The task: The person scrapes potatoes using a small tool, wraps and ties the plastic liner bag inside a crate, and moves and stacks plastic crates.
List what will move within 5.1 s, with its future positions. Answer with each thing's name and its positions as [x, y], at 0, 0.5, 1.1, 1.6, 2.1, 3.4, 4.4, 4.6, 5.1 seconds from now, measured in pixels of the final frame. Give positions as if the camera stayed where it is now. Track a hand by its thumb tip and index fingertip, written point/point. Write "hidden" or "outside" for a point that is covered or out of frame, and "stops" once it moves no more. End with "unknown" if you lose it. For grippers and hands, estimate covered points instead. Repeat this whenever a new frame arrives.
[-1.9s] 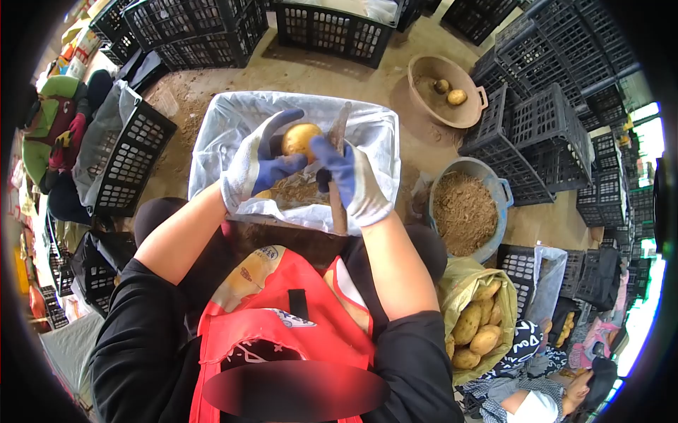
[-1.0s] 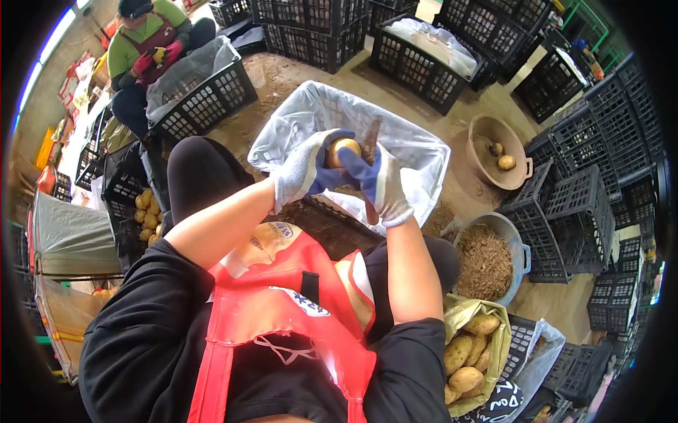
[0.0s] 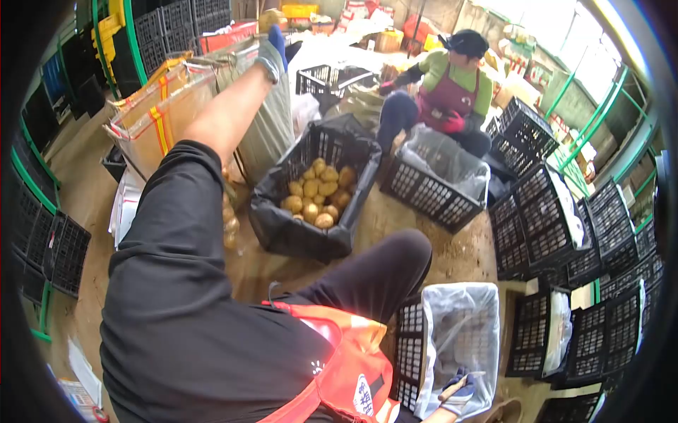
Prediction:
wooden-handled knife: [458, 385] [483, 398] outside [495, 398] [478, 381] [480, 386] [466, 386] [482, 398] [483, 401]
round yellow potato: hidden hidden hidden [480, 358] [489, 363] [487, 362] [485, 361] [494, 330] [303, 186]
left hand: [274, 24]/[293, 31] [496, 241]/[499, 243] [404, 330]/[412, 333] [485, 360]/[482, 360] [481, 368]/[493, 359] [478, 363]/[500, 359] [474, 368]/[494, 363] [498, 333]/[502, 327] [318, 186]/[325, 177]
right hand: [473, 373]/[464, 368] [502, 392]/[501, 385] outside [506, 393]/[500, 387] [493, 375]/[482, 369] [492, 375]/[483, 375] [492, 374]/[482, 372] [509, 392]/[499, 385] [499, 398]/[499, 394]

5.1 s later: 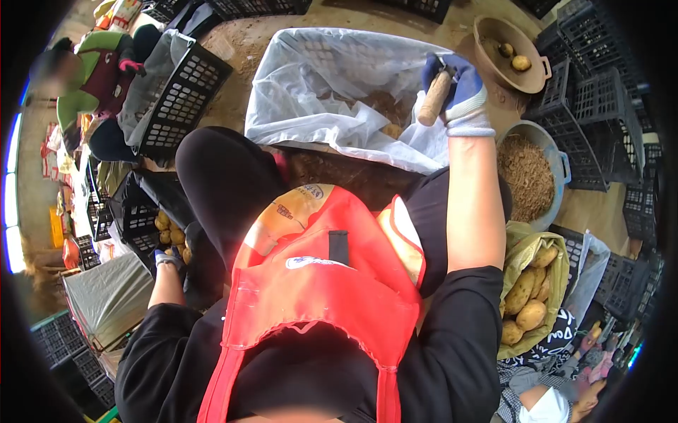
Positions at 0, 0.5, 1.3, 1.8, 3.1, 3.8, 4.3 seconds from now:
wooden-handled knife: [442, 82] [483, 82] [432, 81] [390, 79] [393, 89] [383, 84] [384, 85]
oval potato with dark spots: [391, 131] [391, 131] [369, 68] [355, 70] [354, 59] [355, 68] [357, 69]
left hand: [167, 238]/[160, 230] [356, 52]/[366, 53] [355, 85]/[368, 59] [360, 85]/[369, 63] [357, 68]/[359, 52] [363, 77]/[365, 63] [363, 82]/[366, 63]
right hand: [446, 57]/[441, 54] [499, 58]/[483, 52] [433, 53]/[418, 62] [378, 57]/[376, 65] [391, 69]/[387, 77] [381, 82]/[378, 86] [381, 78]/[380, 83]

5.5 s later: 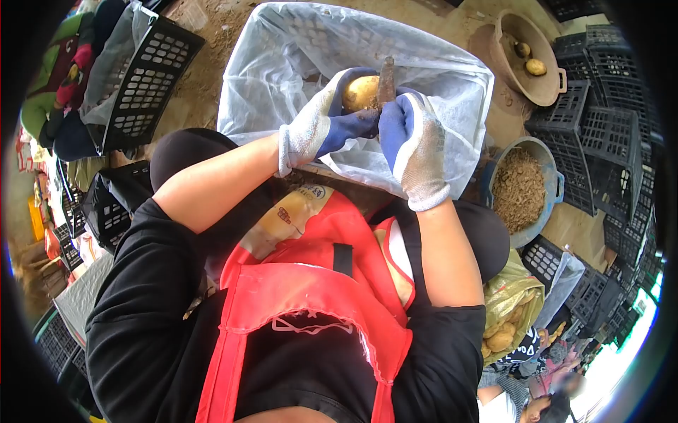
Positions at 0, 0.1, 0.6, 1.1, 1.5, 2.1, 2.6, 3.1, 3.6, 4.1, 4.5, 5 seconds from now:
wooden-handled knife: [387, 97] [388, 97] [391, 95] [420, 148] [414, 130] [386, 103] [381, 104] [399, 116] [418, 130] [323, 204] hidden hidden
oval potato with dark spots: [363, 94] [364, 94] [366, 93] [376, 101] [377, 87] [367, 92] [363, 95] [368, 98] [369, 97] [116, 174] [145, 253] hidden
white plastic liner bag: [352, 100] [352, 100] [352, 100] [352, 100] [352, 100] [352, 100] [352, 100] [352, 100] [352, 100] [352, 100] [343, 90] [345, 100]
left hand: [377, 118]/[378, 77] [379, 117]/[379, 78] [381, 117]/[379, 78] [380, 126]/[386, 85] [371, 111]/[373, 65] [377, 116]/[375, 71] [373, 122]/[374, 74] [379, 126]/[378, 74] [373, 123]/[379, 76] [103, 189]/[106, 137] [138, 254]/[139, 248] [87, 185]/[90, 155]
right hand: [393, 102]/[394, 104] [394, 107]/[392, 111] [397, 108]/[400, 113] [416, 82]/[409, 101] [410, 84]/[398, 88] [386, 115]/[390, 121] [379, 118]/[382, 124] [391, 101]/[388, 120] [387, 95]/[402, 90] [298, 180]/[302, 186] [376, 170]/[379, 139] [460, 157]/[461, 145]

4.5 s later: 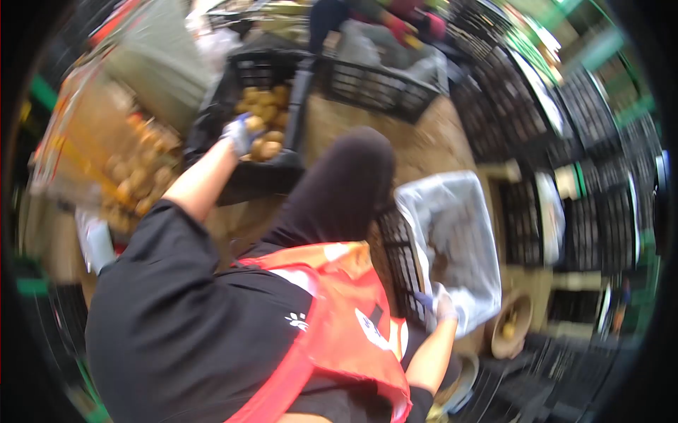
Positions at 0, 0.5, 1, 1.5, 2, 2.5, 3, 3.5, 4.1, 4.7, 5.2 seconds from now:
white plastic liner bag: [453, 249] [459, 254] [461, 257] [458, 247] [455, 240] [486, 219] [532, 255] [540, 322] [488, 299] [472, 305] [475, 301]
left hand: [255, 117]/[255, 116] [435, 123]/[441, 119] [420, 176]/[421, 177] [430, 183]/[420, 182] [437, 176]/[441, 179] [506, 181]/[511, 186] [563, 222]/[570, 220] [523, 243]/[527, 239] [492, 256]/[497, 251] [456, 409]/[468, 415] [412, 407]/[416, 420]
right hand: [426, 294]/[441, 283] [475, 319]/[476, 316] [490, 324]/[492, 322] [506, 314]/[507, 310] [492, 295]/[504, 303] [526, 239]/[524, 228] [587, 286]/[591, 280] [581, 324]/[582, 320] [525, 302]/[527, 299] [494, 318]/[502, 318] [483, 323]/[497, 332]

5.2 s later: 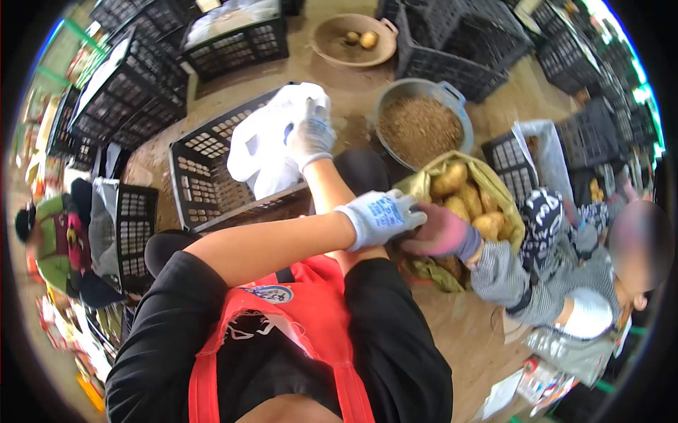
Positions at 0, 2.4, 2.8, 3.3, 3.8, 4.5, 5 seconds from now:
white plastic liner bag: [273, 140] [233, 142] [261, 130] [274, 64] [398, 67] [463, 67] [458, 77]
left hand: [396, 231]/[422, 221] [173, 196]/[177, 184] [222, 170]/[236, 171] [228, 112]/[236, 110] [374, 0]/[390, 7] [403, 119]/[400, 102] [448, 57]/[450, 51]
right hand: [295, 127]/[312, 98] [245, 84]/[250, 76] [288, 95]/[289, 98] outside [411, 41]/[431, 26] [474, 52]/[480, 40] [487, 78]/[484, 75]

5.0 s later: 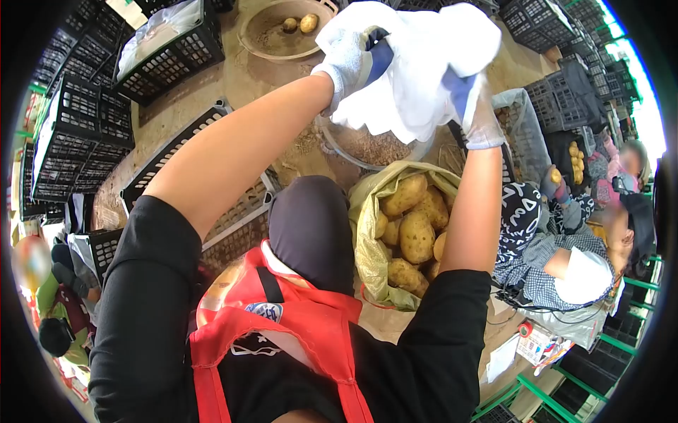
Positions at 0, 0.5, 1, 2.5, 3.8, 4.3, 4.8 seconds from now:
white plastic liner bag: [408, 69] [379, 64] [238, 106] [142, 282] [101, 378] outside outside
left hand: [393, 44]/[394, 36] [357, 51]/[352, 52] [227, 127]/[242, 108] [160, 273]/[184, 280] [107, 361]/[107, 357] outside [135, 389]/[126, 382]
right hand: [447, 66]/[442, 60] [425, 38]/[420, 34] [260, 103]/[253, 105] [150, 271]/[152, 260] [124, 244]/[135, 238] [115, 240]/[125, 233] [135, 264]/[146, 254]

